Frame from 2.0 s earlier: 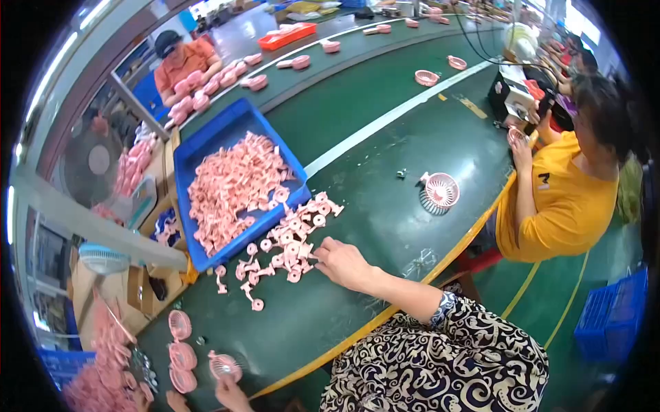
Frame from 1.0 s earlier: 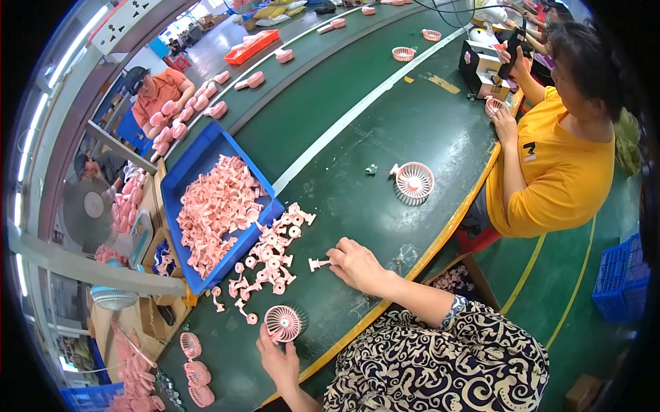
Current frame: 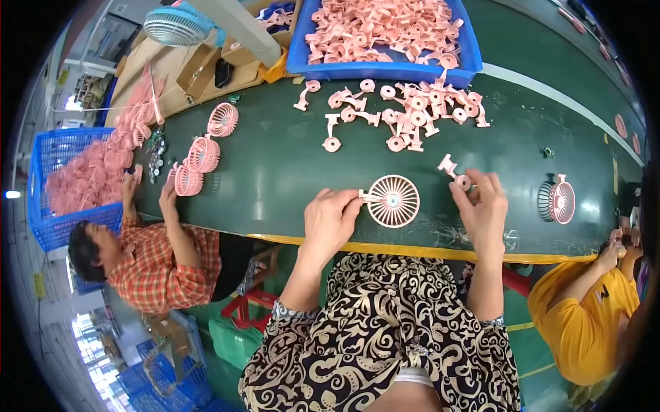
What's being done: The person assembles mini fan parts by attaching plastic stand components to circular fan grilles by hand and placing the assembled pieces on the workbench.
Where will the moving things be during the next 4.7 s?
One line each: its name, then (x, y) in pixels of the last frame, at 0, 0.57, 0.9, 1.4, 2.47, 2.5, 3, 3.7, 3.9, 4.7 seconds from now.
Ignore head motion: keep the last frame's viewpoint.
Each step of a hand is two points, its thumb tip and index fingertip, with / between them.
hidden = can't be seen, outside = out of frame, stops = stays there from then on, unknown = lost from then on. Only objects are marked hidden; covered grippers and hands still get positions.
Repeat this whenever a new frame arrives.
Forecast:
pink round fan grille: (393, 201) (394, 206) (393, 206) (394, 205) (575, 198) stops
pink round fan grille: (223, 119) (223, 119) (223, 119) (223, 119) (290, 169) (298, 173) (337, 196) (377, 206) (383, 210) (381, 210)
pink plastic stand piece: (455, 173) (382, 202) (378, 204) hidden hidden hidden hidden hidden hidden hidden
pink plastic stand piece: (331, 133) (331, 133) (331, 133) (331, 133) (331, 133) (331, 133) (356, 131) (436, 191) (403, 199) hidden
left hand: (359, 200)/(357, 194) (359, 205)/(356, 203) (356, 203)/(354, 200) (372, 198)/(357, 179) (321, 195)/(308, 171) (332, 205)/(319, 178) (326, 217)/(310, 180) (340, 209)/(342, 205) (347, 210)/(348, 208) (364, 204)/(349, 187)
right hand: (456, 186)/(466, 173) (393, 211)/(397, 197) (391, 213)/(393, 199) (393, 211)/(395, 206) (398, 168)/(406, 158) (381, 163)/(391, 154) (360, 150)/(359, 143) (444, 199)/(449, 183) (410, 209)/(417, 194) (384, 214)/(388, 211)

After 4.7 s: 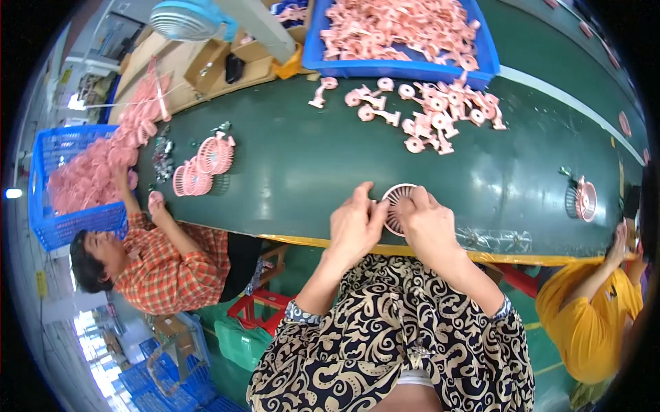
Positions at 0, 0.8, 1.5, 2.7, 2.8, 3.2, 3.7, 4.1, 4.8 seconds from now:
pink round fan grille: (402, 209) (548, 198) stops
pink round fan grille: (214, 154) (245, 151) (329, 170) (415, 209) (406, 206) (426, 208) stops
pink round fan grille: hidden hidden (326, 183) (334, 170) stops
pink plastic stand piece: (377, 114) (377, 114) (377, 125) (438, 199) (427, 199) (417, 193) (413, 197) (414, 198) (411, 202)
left hand: (384, 203)/(369, 185) (278, 166)/(257, 151) (350, 197)/(312, 155) (379, 209)/(380, 193) (375, 209)/(377, 191) (388, 210)/(386, 195) (391, 210)/(388, 206) (387, 200)/(386, 195) (383, 205)/(383, 201)
right hand: (404, 214)/(408, 211) (513, 195)/(524, 183) (390, 135)/(380, 124) (443, 208)/(452, 193) (435, 207)/(442, 192) (429, 204)/(440, 193) (425, 209)/(434, 195) (425, 209)/(434, 196) (420, 210)/(429, 200)

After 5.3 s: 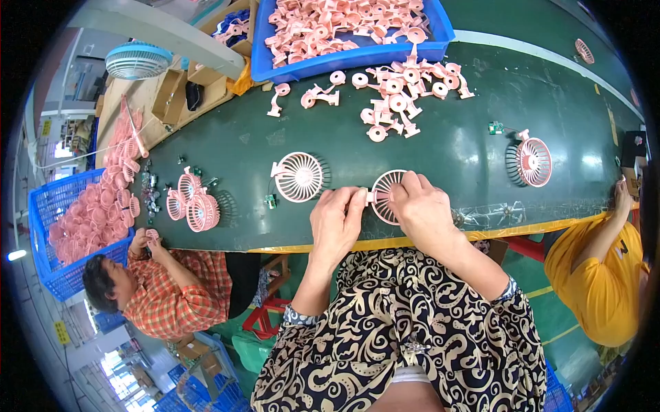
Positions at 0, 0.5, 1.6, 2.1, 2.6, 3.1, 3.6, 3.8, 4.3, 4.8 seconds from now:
pink round fan grille: (395, 197) (402, 191) (558, 143) stops
pink round fan grille: (299, 176) (299, 176) (351, 166) (370, 180) (391, 190) (391, 190) (390, 191) (391, 188) (397, 185) (538, 147)
pink round fan grille: hidden hidden (201, 214) (201, 214) (201, 214) (201, 214) (201, 214) (201, 214) (201, 214) (214, 210)
pink plastic stand piece: hidden hidden (467, 82) (481, 147) (401, 185) (376, 192) hidden hidden hidden hidden
left hand: (363, 195)/(357, 189) (370, 193)/(362, 174) (323, 190)/(319, 186) (330, 196)/(331, 193) (349, 200)/(351, 195) (356, 193)/(353, 191) (372, 188)/(348, 166) (371, 187)/(350, 164) (333, 179)/(316, 164) (193, 206)/(199, 209)
right hand: (394, 202)/(398, 195) (392, 220)/(399, 192) (472, 93)/(474, 78) (486, 146)/(493, 127) (417, 190)/(421, 173) (392, 196)/(395, 188) (391, 195)/(394, 189) (391, 194)/(394, 187) (400, 207)/(402, 179) (526, 156)/(536, 145)

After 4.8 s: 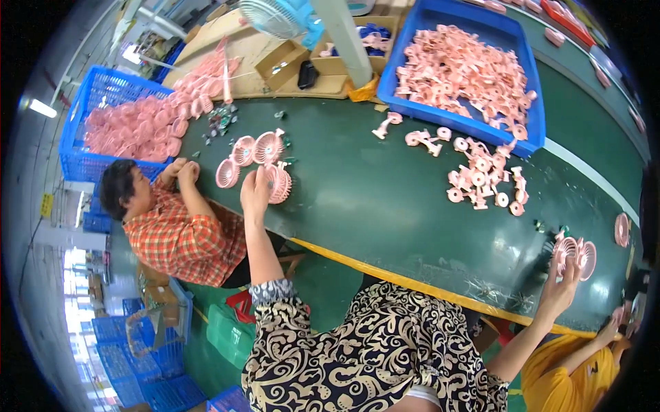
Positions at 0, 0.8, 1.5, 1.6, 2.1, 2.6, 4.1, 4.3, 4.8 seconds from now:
pink round fan grille: (272, 183) (373, 189) (375, 183) (378, 184) (470, 252) (468, 256) (477, 257) (493, 259) (577, 266)
pink round fan grille: (283, 185) (377, 200) (385, 192) (390, 193) (384, 194) (384, 194) (384, 194) (384, 194) (409, 216)
pink plastic stand piece: hidden (508, 193) (506, 219) (503, 229) (500, 235) (494, 243) hidden hidden hidden
left hand: (257, 169)/(258, 175) (366, 212)/(346, 172) (373, 203)/(351, 168) (377, 206)/(355, 169) (441, 271)/(452, 227) (431, 249)/(434, 238) (447, 244)/(444, 224) (444, 245)/(442, 225) (406, 245)/(402, 227)
right hand: (553, 261)/(564, 255) (504, 202)/(507, 204) (511, 221)/(502, 220) (506, 231)/(500, 232) (502, 250)/(506, 245) (497, 253)/(506, 247) (451, 265)/(462, 255) (462, 279)/(480, 258) (541, 237)/(550, 235)

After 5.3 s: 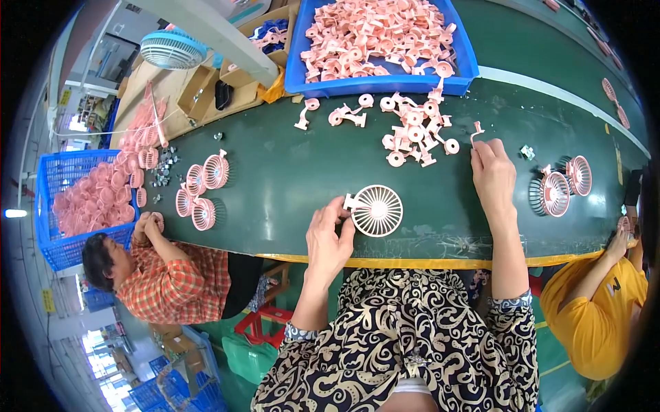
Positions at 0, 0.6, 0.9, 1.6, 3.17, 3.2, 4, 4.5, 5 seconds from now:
pink round fan grille: (376, 210) (395, 219) (397, 222) (396, 222) (543, 188) (542, 190) (538, 185) stops
pink round fan grille: hidden hidden hidden hidden (212, 210) (213, 208) (293, 228) (312, 226) (390, 204)
pink round fan grille: hidden hidden hidden hidden (194, 198) (195, 195) (269, 192) (290, 186) (290, 186)
pink round fan grille: hidden hidden hidden hidden (181, 203) (181, 201) (238, 214) (251, 209) (251, 209)
pink plastic stand piece: (475, 135) (478, 171) (415, 222) (381, 223) hidden hidden hidden hidden hidden
pink plastic stand piece: hidden hidden hidden hidden hidden hidden (448, 144) (460, 169) (466, 179)
left hand: (349, 220)/(343, 197) (357, 222)/(358, 214) (359, 223)/(360, 218) (361, 227)/(359, 224) (192, 199)/(176, 199) (188, 205)/(173, 203) (267, 205)/(250, 196) (296, 232)/(294, 225) (393, 246)/(398, 222)
right hand: (472, 152)/(476, 145) (480, 185)/(486, 172) (412, 222)/(417, 210) (396, 227)/(400, 216) (534, 192)/(545, 182) (526, 188)/(535, 177) (448, 153)/(456, 138) (462, 180)/(470, 165) (469, 190)/(477, 176)

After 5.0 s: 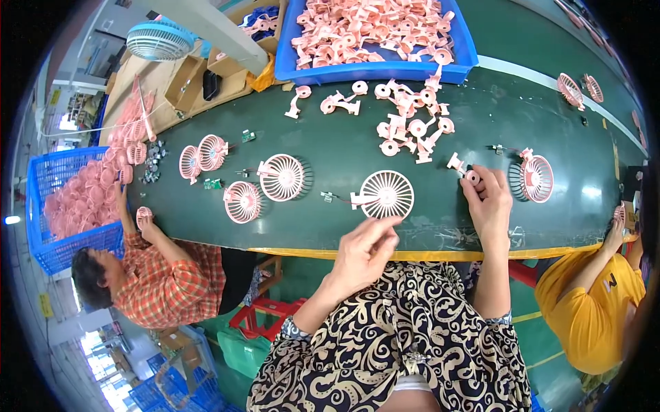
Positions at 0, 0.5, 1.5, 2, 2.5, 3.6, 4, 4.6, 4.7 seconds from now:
pink round fan grille: (387, 196) (388, 199) (410, 211) (411, 210) (511, 183) (545, 174) stops
pink round fan grille: (282, 177) (282, 177) (282, 177) (282, 177) (282, 175) (382, 200) (406, 207) (401, 208) (399, 205)
pink plastic stand piece: (464, 170) (463, 171) (394, 210) hidden hidden hidden hidden hidden hidden
pink plastic stand piece: hidden hidden hidden hidden hidden (456, 167) (447, 177) (384, 209) (384, 207)
left hand: (390, 238)/(395, 214) (353, 206)/(349, 194) (371, 209)/(371, 205) (389, 200)/(372, 179) (314, 199)/(304, 181) (348, 205)/(344, 197) (365, 213)/(365, 207) (366, 210)/(365, 208) (370, 206)/(367, 209)
right hand: (467, 181)/(476, 167) (466, 182)/(475, 167) (407, 215)/(411, 208) (405, 218)/(409, 207) (494, 200)/(507, 184) (467, 172)/(468, 161) (449, 189)/(457, 174) (399, 212)/(405, 206) (401, 211)/(405, 206)

